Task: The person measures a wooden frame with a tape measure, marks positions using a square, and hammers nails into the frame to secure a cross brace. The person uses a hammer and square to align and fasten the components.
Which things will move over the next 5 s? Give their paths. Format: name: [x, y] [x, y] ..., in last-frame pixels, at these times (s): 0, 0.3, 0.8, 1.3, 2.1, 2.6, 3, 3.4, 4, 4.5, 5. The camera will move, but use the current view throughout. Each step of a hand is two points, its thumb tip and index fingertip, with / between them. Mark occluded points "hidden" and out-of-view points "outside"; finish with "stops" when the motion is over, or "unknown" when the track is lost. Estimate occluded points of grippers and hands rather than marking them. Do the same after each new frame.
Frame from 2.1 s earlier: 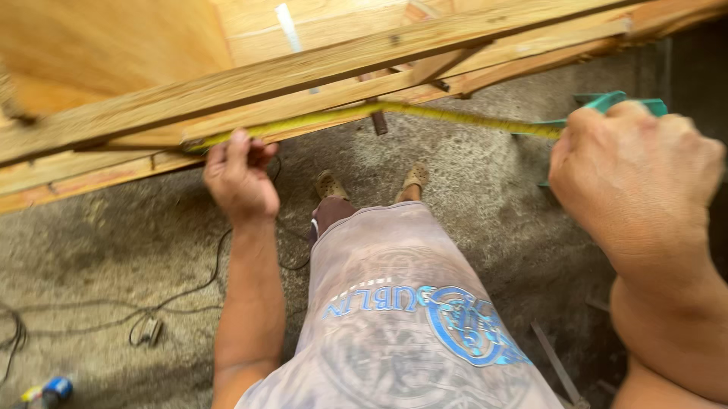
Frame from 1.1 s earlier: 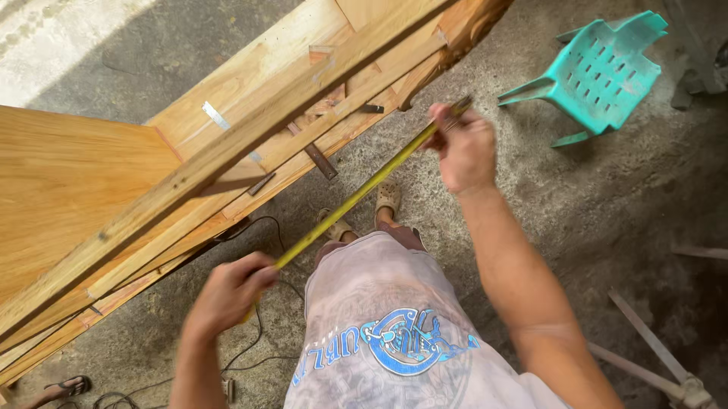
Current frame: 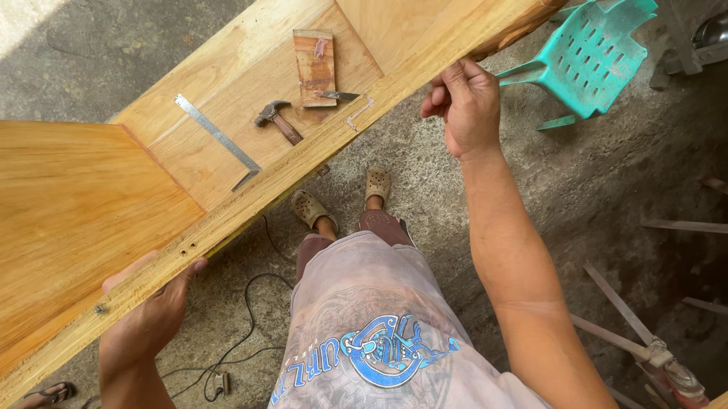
yellow tape measure: [233, 236] [259, 211] [299, 173] [334, 139] [344, 117] [344, 113] [339, 112] [335, 108] [355, 182] [279, 239] [310, 242]
left hand: [200, 268]/[156, 265] [205, 261]/[192, 259] [178, 251]/[175, 259] [218, 222]/[191, 224] [225, 203]/[216, 209] [226, 201]/[215, 210] [225, 192]/[214, 198] [226, 188]/[209, 195] [265, 282]/[273, 272] [265, 313]/[267, 304] [259, 311]/[259, 303]
right hand: [449, 63]/[437, 83] [462, 65]/[453, 71] [463, 40]/[453, 73] [468, 44]/[460, 68] [473, 26]/[460, 48] [472, 19]/[458, 41] [471, 18]/[459, 44] [471, 8]/[456, 37] [463, 59]/[465, 88] [297, 160]/[298, 160] [364, 176]/[363, 176]

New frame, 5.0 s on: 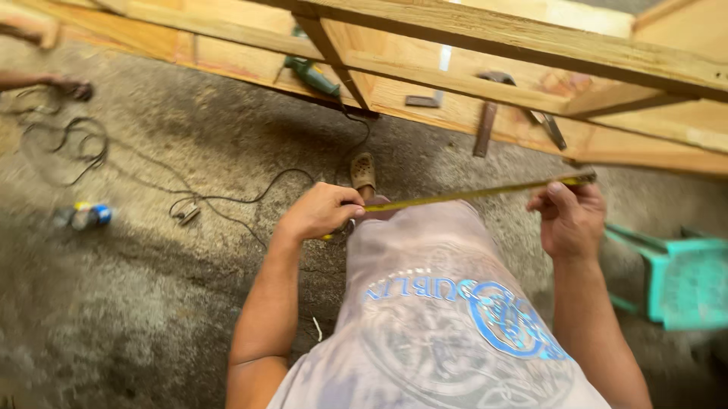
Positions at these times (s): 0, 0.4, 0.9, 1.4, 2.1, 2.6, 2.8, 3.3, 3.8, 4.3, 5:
yellow tape measure: [455, 195] [457, 194] [455, 190] [421, 206] [487, 173] [493, 131] [489, 136] [465, 130] [441, 123] [447, 117] [472, 141]
left hand: [359, 214]/[359, 208] [355, 200]/[356, 194] [352, 199]/[353, 197] [419, 205]/[420, 198] [407, 126]/[414, 140] [363, 102]/[377, 118] [365, 108]/[374, 123] [337, 114]/[349, 121] [327, 112]/[338, 121] [325, 103]/[335, 118] [329, 128]/[342, 137]
right hand: [549, 182]/[550, 181] [555, 189]/[550, 191] [556, 187]/[552, 188] [418, 223]/[421, 170] [557, 232]/[560, 213] [605, 189]/[612, 176] [612, 177]/[619, 164] [611, 129]/[629, 106] [592, 134]/[618, 105] [590, 128]/[615, 113] [570, 159]/[574, 118]

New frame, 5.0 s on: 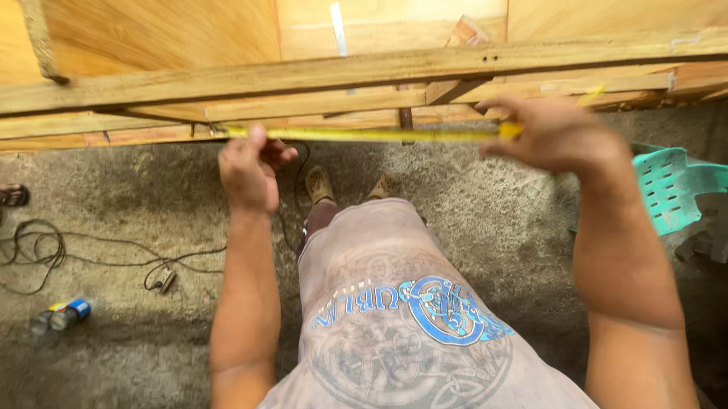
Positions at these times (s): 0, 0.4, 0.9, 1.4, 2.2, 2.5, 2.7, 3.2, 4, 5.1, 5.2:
yellow tape measure: [398, 135] [356, 159] [296, 161] [258, 91] [253, 80] stops
metal try square: [338, 32] [338, 32] [438, 84] [515, 111] outside outside [664, 26] [621, 8] [605, 13] [628, 23] [627, 11]
short wooden cross brace: [455, 90] [455, 90] [455, 90] [455, 90] [455, 90] [607, 37] [603, 33] [587, 26] [569, 36] [549, 71] [554, 62]
left hand: [256, 128]/[271, 136] [349, 132]/[365, 127] [305, 150]/[301, 149] [265, 92]/[256, 89] [521, 97]/[543, 42] [549, 67]/[550, 52] [549, 61]/[551, 48] [542, 58]/[548, 41] [553, 38]/[556, 15] [568, 101]/[572, 81] [584, 86]/[582, 65]
right hand: [488, 148]/[491, 109] [356, 180]/[350, 123] [427, 100]/[442, 97] [435, 171]/[442, 175] [623, 183]/[630, 173] [638, 99]/[645, 90] [592, 80]/[597, 69] [567, 62]/[576, 41] [569, 54]/[566, 47] [568, 101]/[568, 91] [566, 98]/[571, 85]

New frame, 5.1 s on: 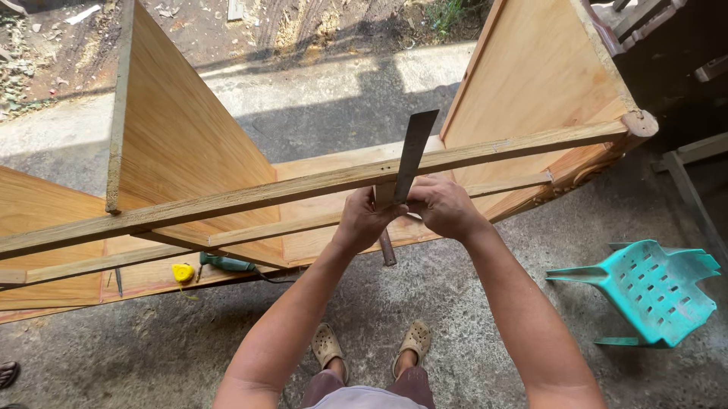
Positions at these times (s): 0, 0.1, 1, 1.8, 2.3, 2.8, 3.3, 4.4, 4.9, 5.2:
metal try square: [412, 157] [407, 152] [369, 111] [479, 131] [469, 140] [471, 135] [443, 136] [456, 141] [437, 149] [426, 160]
dark-handled knife: hidden hidden [411, 207] [489, 177] [463, 168] [446, 173] [466, 242] [440, 207] hidden hidden
short wooden cross brace: [384, 194] [381, 190] [362, 160] [419, 182] [418, 179] [419, 173] [392, 184] [406, 169] [407, 178] [402, 182]
left hand: [405, 209]/[402, 196] [405, 199]/[399, 186] [395, 174]/[387, 162] [441, 188]/[437, 181] [437, 187]/[432, 178] [436, 185]/[434, 189] [419, 189]/[415, 188] [418, 190]/[411, 173] [406, 182]/[411, 166] [401, 182]/[407, 164]
right hand: [405, 209]/[402, 203] [403, 208]/[400, 199] [422, 216]/[425, 211] [532, 180]/[518, 174] [506, 164]/[489, 162] [494, 161]/[473, 163] [484, 251]/[474, 245] [425, 195]/[424, 184] [421, 193]/[420, 187] [417, 195]/[420, 188]

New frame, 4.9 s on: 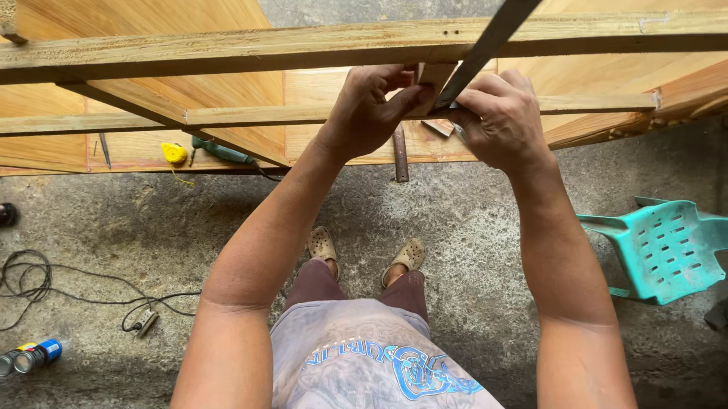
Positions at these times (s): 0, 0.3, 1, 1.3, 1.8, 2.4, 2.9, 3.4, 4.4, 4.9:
metal try square: [483, 51] [463, 66] [466, 61] [464, 62] [468, 60] [460, 62] [450, 58] [454, 61] hidden hidden
short wooden cross brace: [430, 87] [425, 91] [427, 89] [423, 94] [429, 86] [425, 85] [421, 81] [426, 84] [471, 187] [471, 187]
left hand: [427, 93]/[439, 70] [420, 92]/[433, 66] [425, 90]/[439, 64] [421, 89]/[432, 56] [425, 85]/[428, 54] [425, 83]/[428, 56] [421, 84]/[424, 58] [423, 84]/[427, 54] [373, 151]/[351, 114] [199, 202]/[194, 193]
right hand: [445, 113]/[447, 104] [440, 115]/[446, 105] [427, 111]/[447, 105] [430, 114]/[449, 108] [431, 109]/[450, 105] [432, 103]/[445, 102] [432, 105]/[449, 108] [428, 104]/[451, 107] [445, 111]/[434, 105] [407, 123]/[409, 121]

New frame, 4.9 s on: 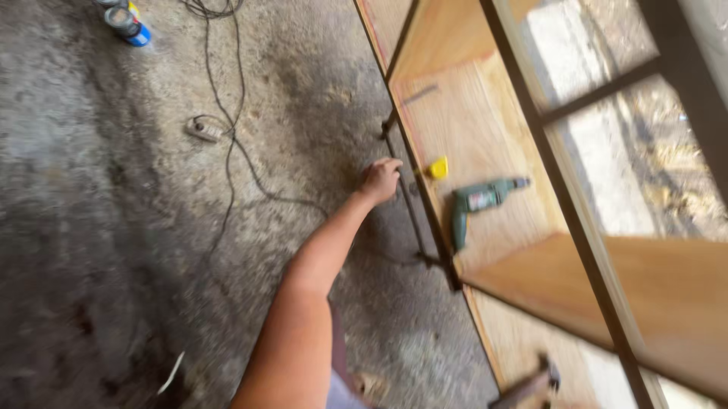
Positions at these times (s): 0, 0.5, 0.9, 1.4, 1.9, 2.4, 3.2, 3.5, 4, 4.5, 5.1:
left hand: [398, 167]/[403, 157] [401, 120]/[399, 119] [369, 178]/[363, 180] outside outside outside outside outside outside outside outside
right hand: [653, 373]/[647, 368] [620, 408]/[617, 407] outside outside outside outside outside outside outside outside outside

